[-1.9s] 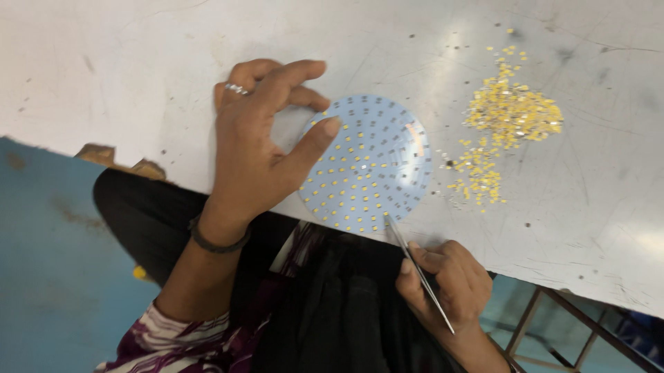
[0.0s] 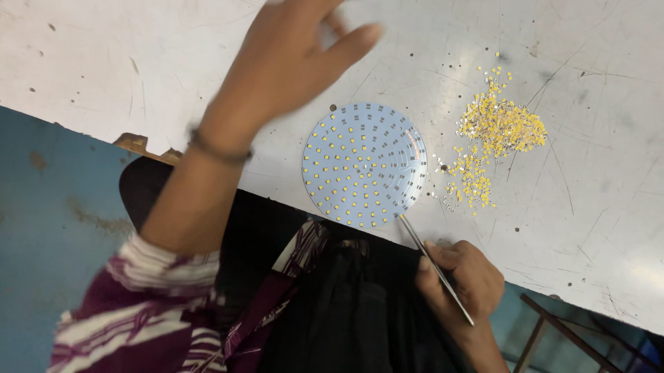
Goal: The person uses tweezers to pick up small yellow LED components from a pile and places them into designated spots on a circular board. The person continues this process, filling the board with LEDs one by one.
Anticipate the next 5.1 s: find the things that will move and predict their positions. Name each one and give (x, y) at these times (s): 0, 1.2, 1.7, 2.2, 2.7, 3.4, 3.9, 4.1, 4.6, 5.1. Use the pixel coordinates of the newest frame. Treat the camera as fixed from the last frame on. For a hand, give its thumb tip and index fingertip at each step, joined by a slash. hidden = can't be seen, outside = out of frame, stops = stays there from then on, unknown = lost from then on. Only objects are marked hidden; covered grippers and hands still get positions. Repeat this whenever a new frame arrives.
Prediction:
metal tweezers: (437, 270) (507, 269) (471, 275) (456, 269) (502, 255) (494, 254) (494, 268) (458, 272) (445, 273) (506, 261)
left hand: (390, 25)/outside (347, 145)/(329, 82) (352, 159)/(344, 85) (354, 163)/(345, 89) (352, 165)/(340, 96) (351, 165)/(340, 97) (352, 165)/(345, 101) (356, 162)/(351, 89) (352, 167)/(344, 97) (353, 163)/(341, 98)
right hand: (425, 253)/(438, 250) (489, 249)/(507, 249) (453, 257)/(467, 252) (439, 253)/(452, 250) (480, 239)/(495, 237) (474, 241)/(491, 236) (468, 249)/(482, 245) (438, 255)/(450, 251) (425, 257)/(437, 251) (489, 242)/(504, 242)

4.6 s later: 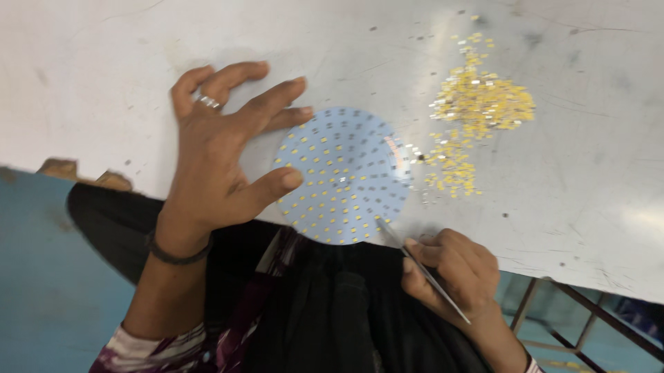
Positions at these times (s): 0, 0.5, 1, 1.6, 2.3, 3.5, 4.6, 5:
metal tweezers: (425, 271) (490, 253) (488, 253) (491, 257) (495, 258) (483, 251) (451, 260) (447, 256)
left hand: (307, 174)/(293, 86) (305, 172)/(288, 87) (307, 171)/(290, 85) (310, 170)/(293, 89) (313, 171)/(298, 83) (306, 188)/(298, 99) (303, 182)/(300, 85) (309, 183)/(301, 87)
right hand: (404, 256)/(417, 248) (471, 233)/(488, 231) (469, 235)/(486, 233) (471, 238)/(488, 240) (475, 238)/(491, 236) (463, 231)/(477, 228) (427, 248)/(440, 238) (427, 244)/(439, 235)

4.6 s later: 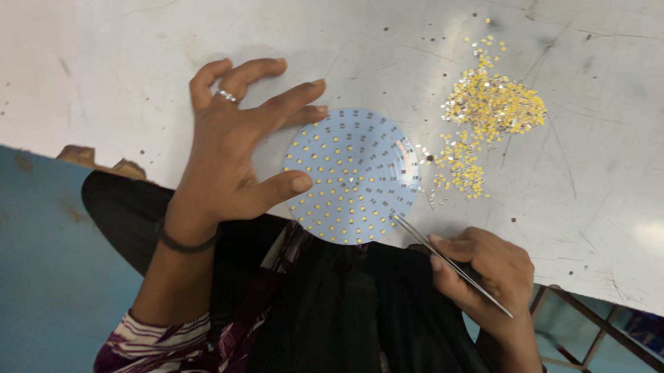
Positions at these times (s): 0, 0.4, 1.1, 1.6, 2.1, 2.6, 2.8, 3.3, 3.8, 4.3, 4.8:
metal tweezers: (454, 266) (451, 262) (489, 247) (492, 249) (492, 244) (494, 242) (481, 257) (428, 258) (489, 257) (504, 258) (507, 261)
right hand: (431, 253)/(445, 243) (431, 249)/(443, 240) (471, 228)/(484, 227) (473, 228)/(485, 226) (476, 227)/(485, 220) (476, 227)/(487, 219) (454, 236)/(467, 230) (413, 246)/(427, 240) (473, 244)/(493, 242) (485, 239)/(500, 238) (487, 238)/(500, 237)

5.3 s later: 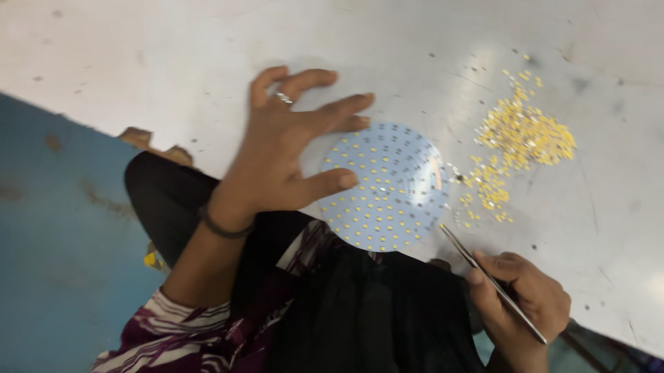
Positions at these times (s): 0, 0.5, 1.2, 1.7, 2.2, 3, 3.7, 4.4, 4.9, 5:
metal tweezers: (494, 284) (480, 268) (533, 288) (520, 273) (484, 290) (521, 280) (505, 270) (514, 280) stops
left hand: (363, 181)/(371, 96) (366, 190)/(374, 99) (361, 175)/(363, 89) (367, 182)/(372, 91) (374, 184)/(387, 96) (378, 180)/(388, 94) stops
right hand: (472, 262)/(488, 255) (455, 259)/(466, 249) (510, 266)/(520, 261) (496, 259)/(512, 249) (461, 275)/(475, 269) (497, 258)/(512, 258) (484, 254)/(501, 253) (489, 265)/(502, 261) stops

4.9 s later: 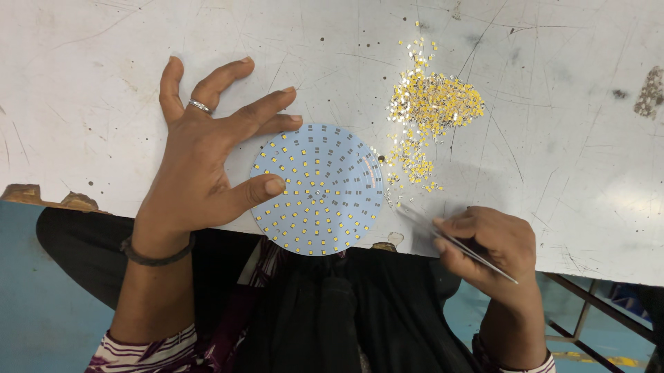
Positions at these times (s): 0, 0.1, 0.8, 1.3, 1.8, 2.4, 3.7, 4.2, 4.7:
metal tweezers: (459, 245) (459, 248) (449, 232) (428, 275) (426, 270) (465, 234) (477, 259) (428, 263) (461, 235)
round light-blue LED board: (316, 190) (316, 190) (316, 190) (316, 190) (316, 190) (316, 190) (316, 190) (307, 180) (308, 189)
left hand: (291, 185)/(290, 94) (290, 184)/(291, 95) (289, 187)/(289, 94) (291, 187)/(292, 93) (295, 188)/(291, 96) (295, 188)/(295, 98) (277, 180)/(282, 92) (218, 146)/(200, 78) (244, 166)/(221, 87)
right hand: (434, 237)/(449, 230) (437, 240)/(447, 232) (425, 234)/(430, 218) (407, 260)/(418, 256) (407, 258)/(419, 250) (444, 221)/(454, 211) (457, 250)/(456, 236) (432, 264)/(421, 257) (441, 222)/(448, 212)

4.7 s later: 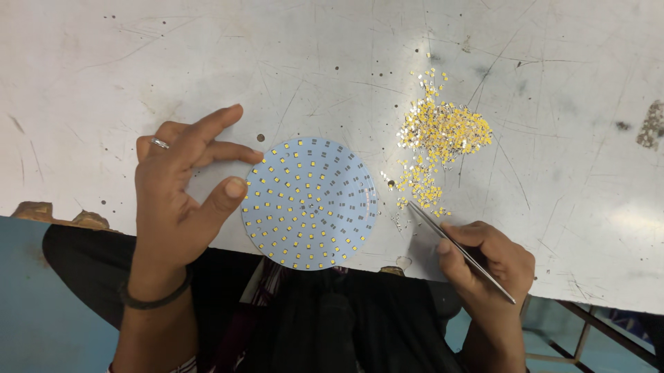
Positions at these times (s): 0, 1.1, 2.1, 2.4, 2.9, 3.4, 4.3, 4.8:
metal tweezers: (463, 253) (498, 288) (526, 352) (504, 329) outside (539, 357) (512, 268) (438, 289)
round light-blue LED board: (309, 203) (309, 203) (309, 203) (309, 203) (309, 203) (309, 203) (309, 203) (297, 198)
left hand: (254, 183)/(235, 110) (264, 173)/(240, 117) (489, 337)/(468, 325) (462, 333)/(447, 318) outside/(491, 370) (444, 370)/(422, 341) (185, 192)/(155, 138) (231, 174)/(206, 128)
right hand: (443, 239)/(450, 230) (480, 265)/(490, 266) (504, 346)/(494, 321) (513, 330)/(488, 310) (512, 370)/(484, 328) (554, 369)/(516, 332) (507, 264)/(502, 234) (422, 274)/(432, 265)

